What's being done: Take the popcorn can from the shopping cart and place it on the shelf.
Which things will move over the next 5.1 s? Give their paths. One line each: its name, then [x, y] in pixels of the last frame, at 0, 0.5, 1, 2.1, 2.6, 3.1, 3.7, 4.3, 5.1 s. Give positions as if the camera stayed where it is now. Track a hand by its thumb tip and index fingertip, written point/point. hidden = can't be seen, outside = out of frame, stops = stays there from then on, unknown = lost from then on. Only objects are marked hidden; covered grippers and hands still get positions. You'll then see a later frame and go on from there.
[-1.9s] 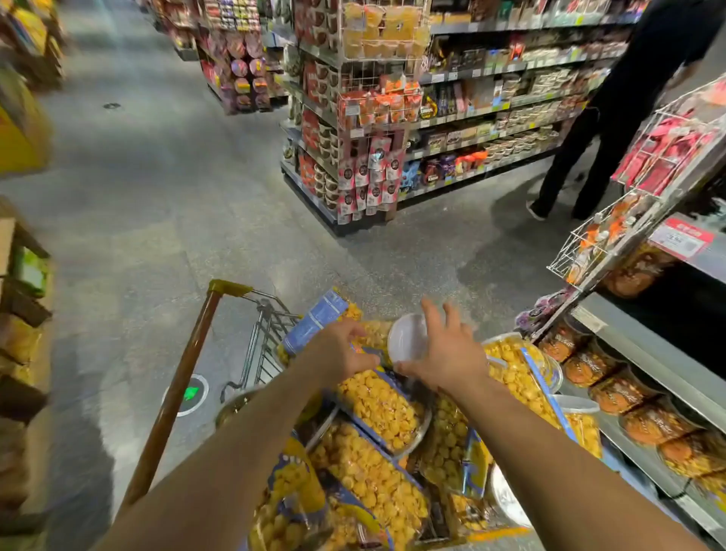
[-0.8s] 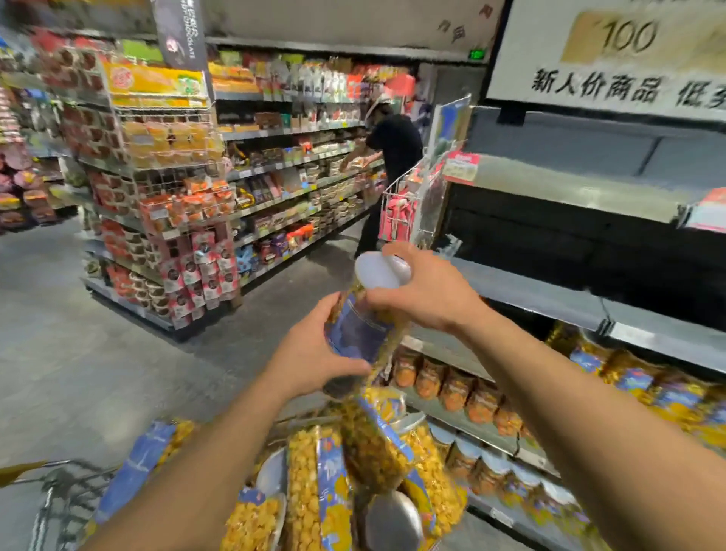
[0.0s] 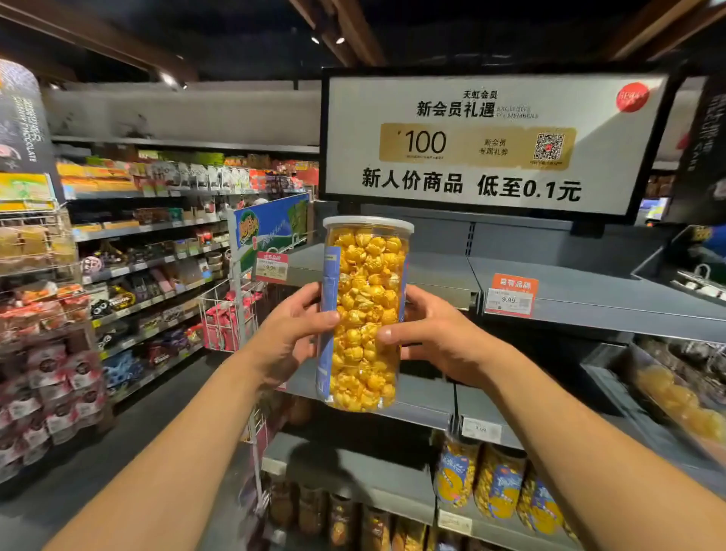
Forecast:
popcorn can with blue label: [363, 315] [379, 211] [373, 210] [346, 211] stops
popcorn can with blue label: hidden hidden hidden hidden hidden outside outside outside [182, 375]
popcorn can with blue label: hidden hidden hidden hidden hidden outside outside outside [275, 351]
left hand: [352, 327]/[350, 290] [383, 251]/[355, 193] [372, 233]/[360, 204] [342, 227]/[333, 217] [323, 227]/[319, 227] [129, 440]/[118, 444] outside outside [206, 370]/[178, 356]
right hand: [374, 340]/[370, 295] [366, 211]/[401, 200] [371, 224]/[387, 205] [343, 219]/[359, 213] [320, 231]/[323, 231] [145, 433]/[159, 428] outside outside [265, 363]/[278, 355]

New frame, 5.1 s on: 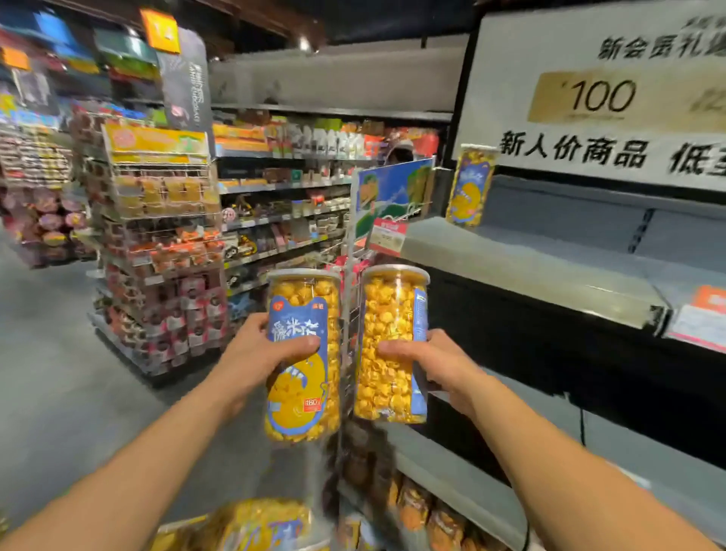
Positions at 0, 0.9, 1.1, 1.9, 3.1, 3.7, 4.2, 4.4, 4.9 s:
popcorn can with blue label: [303, 356] [509, 188] [512, 184] [511, 201] [507, 201] stops
popcorn can with blue label: [392, 344] [587, 192] [582, 195] [566, 213] [556, 210] [555, 211] [553, 210] stops
left hand: [321, 349]/[295, 325] [541, 177]/[510, 167] [542, 172]/[512, 165] [527, 193]/[502, 176] [521, 191]/[500, 177] [518, 192]/[498, 177] [513, 177]/[493, 160] [507, 179]/[492, 173] [399, 299]/[391, 302]
right hand: [377, 351]/[389, 343] [572, 175]/[604, 182] [566, 183]/[603, 183] [563, 210]/[565, 201] [550, 167]/[569, 152] [577, 165]/[572, 156] [573, 170]/[577, 146] [565, 181]/[561, 185] [476, 282]/[473, 286]

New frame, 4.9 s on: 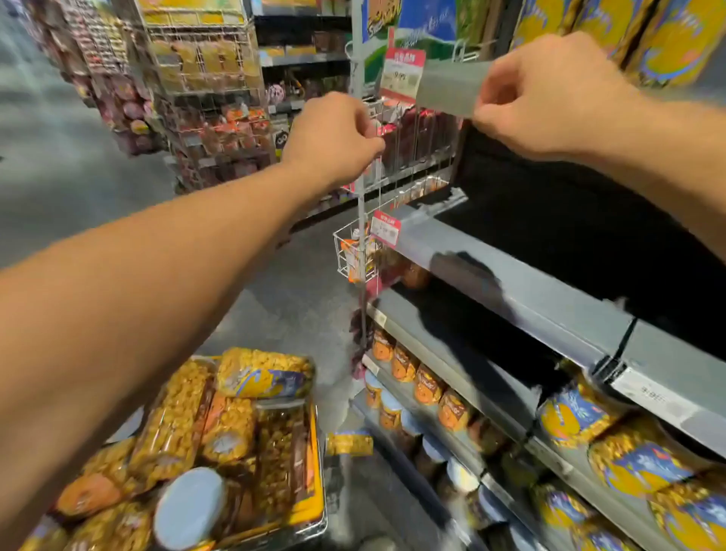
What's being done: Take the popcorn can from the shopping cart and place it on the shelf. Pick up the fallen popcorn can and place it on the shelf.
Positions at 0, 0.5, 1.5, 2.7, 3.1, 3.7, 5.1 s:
popcorn can with blue label: [264, 374] [264, 374] [264, 374] hidden hidden hidden [329, 46]
popcorn can with blue label: [348, 444] [348, 444] [348, 444] hidden hidden hidden [462, 44]
left hand: [380, 140]/[371, 145] [314, 395]/[310, 384] unknown
right hand: [482, 101]/[482, 113] [395, 409]/[402, 413] unknown

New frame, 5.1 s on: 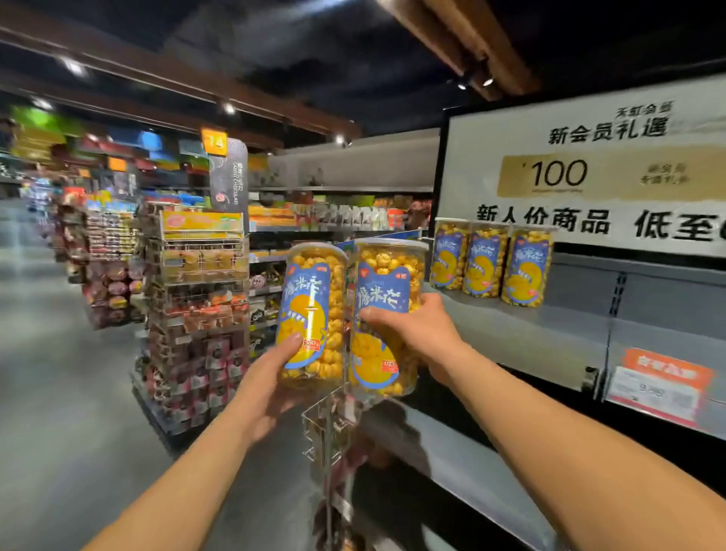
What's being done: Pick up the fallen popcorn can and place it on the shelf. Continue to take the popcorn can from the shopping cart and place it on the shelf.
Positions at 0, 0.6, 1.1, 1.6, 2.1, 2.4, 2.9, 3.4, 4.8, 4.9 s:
popcorn can with blue label: [312, 315] [428, 231] [423, 242] [423, 254] stops
popcorn can with blue label: [386, 317] [527, 252] [470, 260] [460, 258] stops
left hand: [307, 339]/[315, 343] [429, 254]/[423, 258] [424, 261]/[422, 263] [422, 279]/[420, 268] [401, 273]/[394, 259] [377, 306]/[373, 302] [206, 532]/[203, 515] outside outside outside
right hand: [357, 309]/[406, 299] [502, 244]/[539, 244] [458, 259]/[472, 263] [450, 261]/[466, 262] [446, 277]/[458, 281] [398, 303]/[413, 304] [222, 516]/[246, 508] outside outside outside

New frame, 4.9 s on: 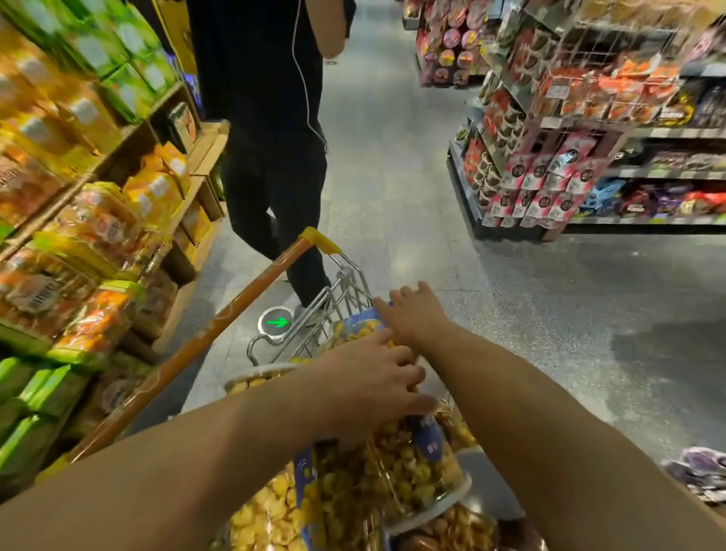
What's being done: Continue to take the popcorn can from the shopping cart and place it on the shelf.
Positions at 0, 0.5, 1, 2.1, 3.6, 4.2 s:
popcorn can with blue label: [408, 449] [473, 430] hidden hidden hidden hidden
popcorn can with blue label: [369, 329] [453, 278] outside hidden hidden hidden
left hand: [365, 425]/[436, 395] [411, 428]/[470, 342] outside unknown
right hand: [385, 328]/[379, 294] [460, 315]/[477, 257] outside unknown

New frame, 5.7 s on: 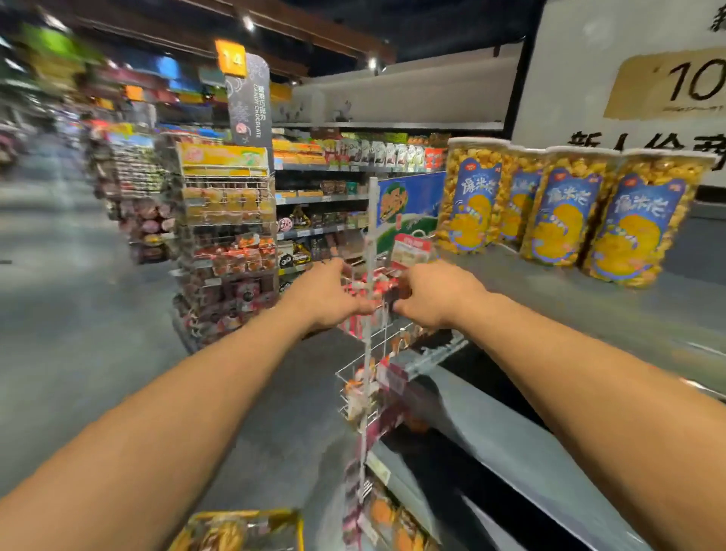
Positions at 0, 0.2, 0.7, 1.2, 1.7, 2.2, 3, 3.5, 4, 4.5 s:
popcorn can with blue label: hidden hidden outside outside outside outside [452, 375] [605, 253] [551, 201] [542, 215]
popcorn can with blue label: hidden hidden hidden outside outside outside [608, 377] outside [675, 231] [635, 233]
left hand: [383, 306]/[353, 273] [275, 410]/[246, 368] outside outside outside outside [483, 311]/[475, 288] [709, 178]/[616, 177] [569, 168]/[545, 159] [554, 186]/[531, 162]
right hand: [389, 303]/[409, 299] [291, 423]/[307, 420] outside outside outside outside [590, 320]/[637, 316] outside [674, 204]/[706, 191] [644, 214]/[669, 202]

